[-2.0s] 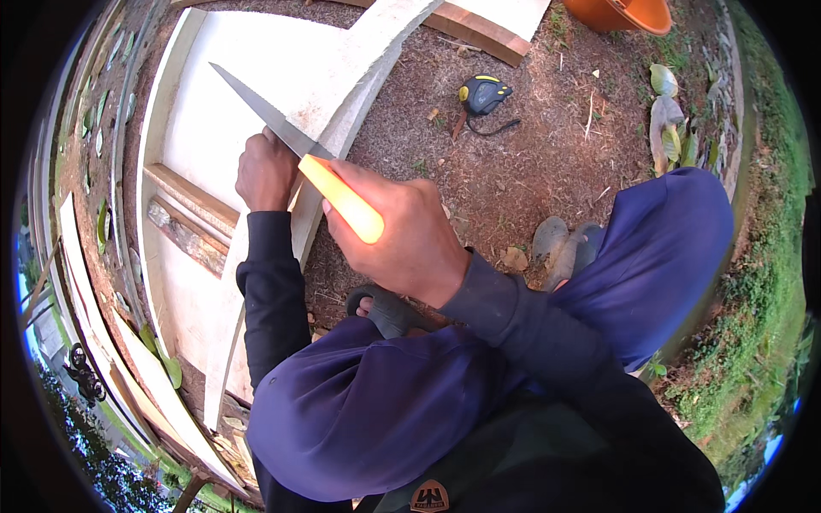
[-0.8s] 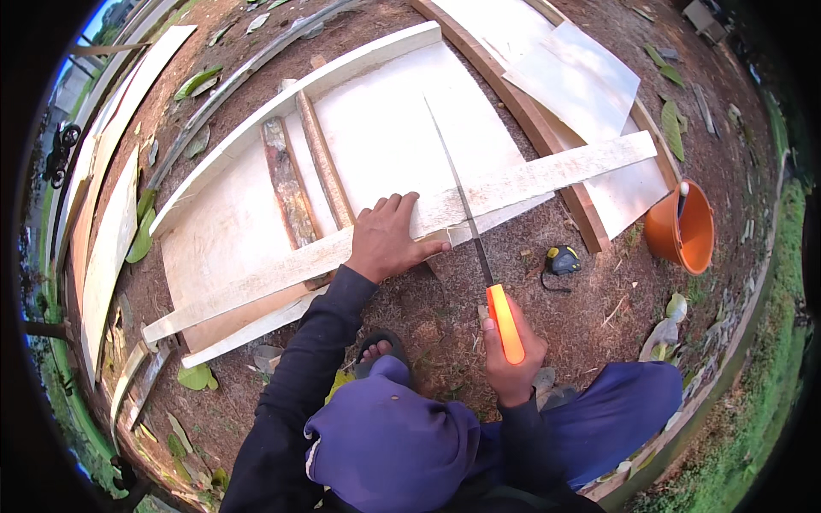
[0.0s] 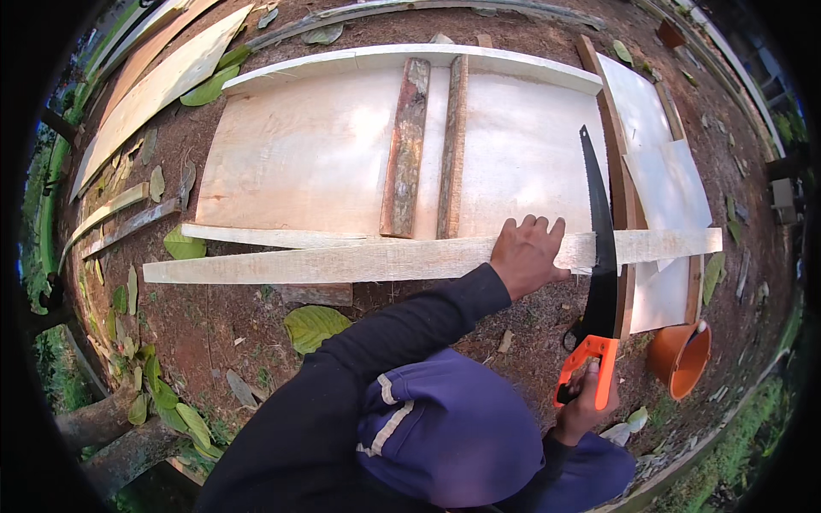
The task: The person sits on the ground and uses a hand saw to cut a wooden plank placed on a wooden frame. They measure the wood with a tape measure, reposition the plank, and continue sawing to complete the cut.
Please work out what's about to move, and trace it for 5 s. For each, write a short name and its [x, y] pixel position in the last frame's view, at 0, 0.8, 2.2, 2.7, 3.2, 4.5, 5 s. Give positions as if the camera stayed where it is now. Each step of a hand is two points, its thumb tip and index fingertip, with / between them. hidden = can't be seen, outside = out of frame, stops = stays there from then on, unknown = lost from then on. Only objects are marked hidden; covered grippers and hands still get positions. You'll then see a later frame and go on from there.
hand saw with orange handle: [599, 301] [531, 331] [575, 321] [586, 291] [584, 372] [572, 299] [581, 391]
long pale wooden plank: [436, 258] [478, 249] [507, 251] [495, 248] [510, 245] [511, 252] [490, 261]
left hand: [566, 275]/[557, 222] [486, 273]/[479, 227] [515, 241]/[497, 238] [513, 227]/[500, 232] [503, 229]/[494, 234] [512, 224]/[496, 243] [513, 227]/[500, 243]
right hand: [595, 367]/[589, 365] [518, 370]/[538, 344] [568, 352]/[585, 322] [586, 335]/[594, 307] [575, 407]/[591, 376] [566, 348]/[583, 320] [575, 429]/[589, 404]

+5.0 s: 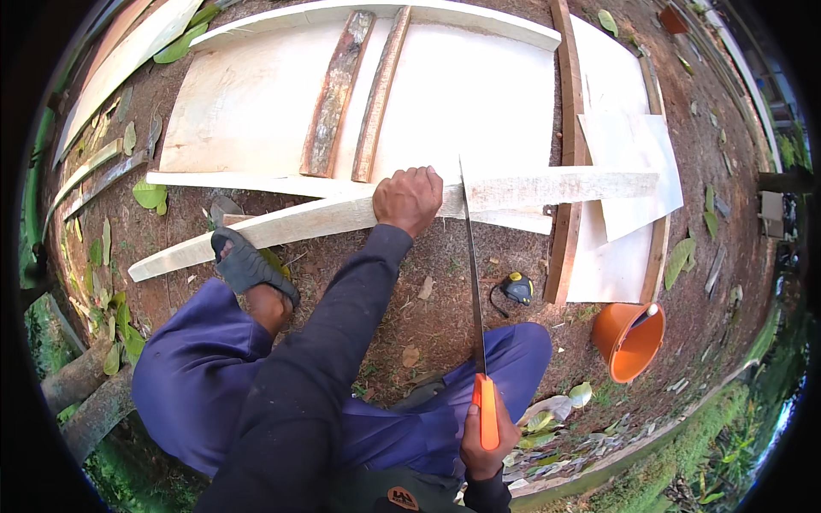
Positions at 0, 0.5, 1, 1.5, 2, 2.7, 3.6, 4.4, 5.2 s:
hand saw with orange handle: [480, 346] [478, 299] [461, 221] [472, 341] [482, 335] [472, 340] [455, 254] [474, 255] [483, 292]
long pale wooden plank: [404, 203] [412, 199] [420, 192] [421, 195] [406, 200] [416, 198] [421, 202] [408, 190] [403, 191]
left hand: [428, 169]/[419, 186] [427, 165]/[418, 183] [419, 167]/[408, 187] [423, 164]/[414, 181] [426, 164]/[417, 181] [415, 164]/[403, 180] [430, 191]/[420, 173] [436, 196]/[421, 170] [443, 202]/[410, 179]
right hand: [469, 387]/[488, 362] [471, 340]/[489, 312] [450, 283]/[472, 257] [462, 356]/[484, 328] [472, 365]/[490, 338] [458, 384]/[481, 360] [434, 312]/[460, 289] [470, 305]/[489, 280] [480, 332]/[499, 309]

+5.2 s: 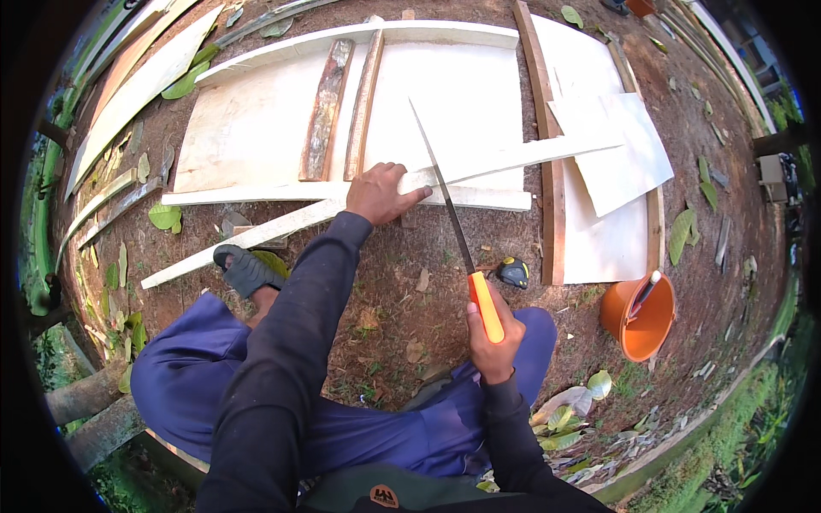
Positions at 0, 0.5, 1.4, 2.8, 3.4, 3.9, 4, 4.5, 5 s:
hand saw with orange handle: [468, 263] [481, 291] [465, 265] [475, 301] [473, 278] [457, 251] [459, 257] [469, 311] [474, 330]
left hand: [427, 192]/[397, 177] [419, 196]/[392, 186] [418, 195]/[386, 184] [412, 195]/[381, 183] [413, 189]/[385, 170] [412, 168]/[396, 167] [409, 163]/[394, 171] [399, 160]/[391, 178] [392, 151]/[386, 171]
right hand: [470, 304]/[486, 279] [476, 327]/[490, 296] [464, 298]/[477, 272] [474, 335]/[489, 308] [470, 314]/[487, 285] [457, 288]/[473, 263] [460, 298]/[476, 272] [463, 330]/[478, 304] [470, 358]/[487, 332]

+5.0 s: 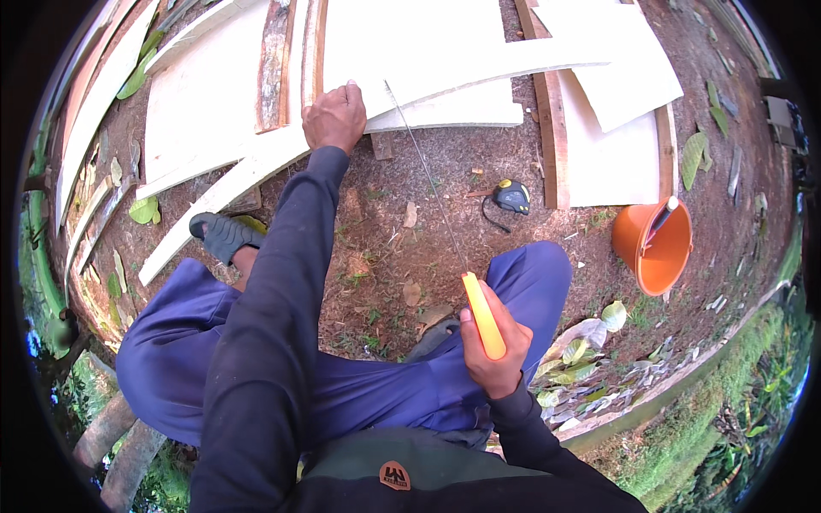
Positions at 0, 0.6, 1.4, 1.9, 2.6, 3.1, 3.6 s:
hand saw with orange handle: [467, 274] [418, 133] [523, 232] [581, 201] [593, 149] [593, 157] [593, 157]
long pale wooden plank: [353, 108] [350, 112] [263, 164] [223, 198] [153, 273] [195, 258] [200, 286]
short pale wooden plank piece: hidden hidden [501, 71] [501, 71] [501, 71] [501, 71] [512, 87]
left hand: [351, 81]/[350, 104] [354, 85]/[353, 107] [356, 88]/[348, 108] [316, 145]/[304, 97] [149, 202]/[122, 187] [217, 271]/[194, 267] [205, 225]/[180, 230]
right hand: [465, 309]/[482, 276] [427, 194]/[441, 163] [514, 293]/[536, 269] [535, 246]/[567, 232] [542, 181]/[569, 158] [512, 174]/[540, 148] [550, 92]/[578, 123]

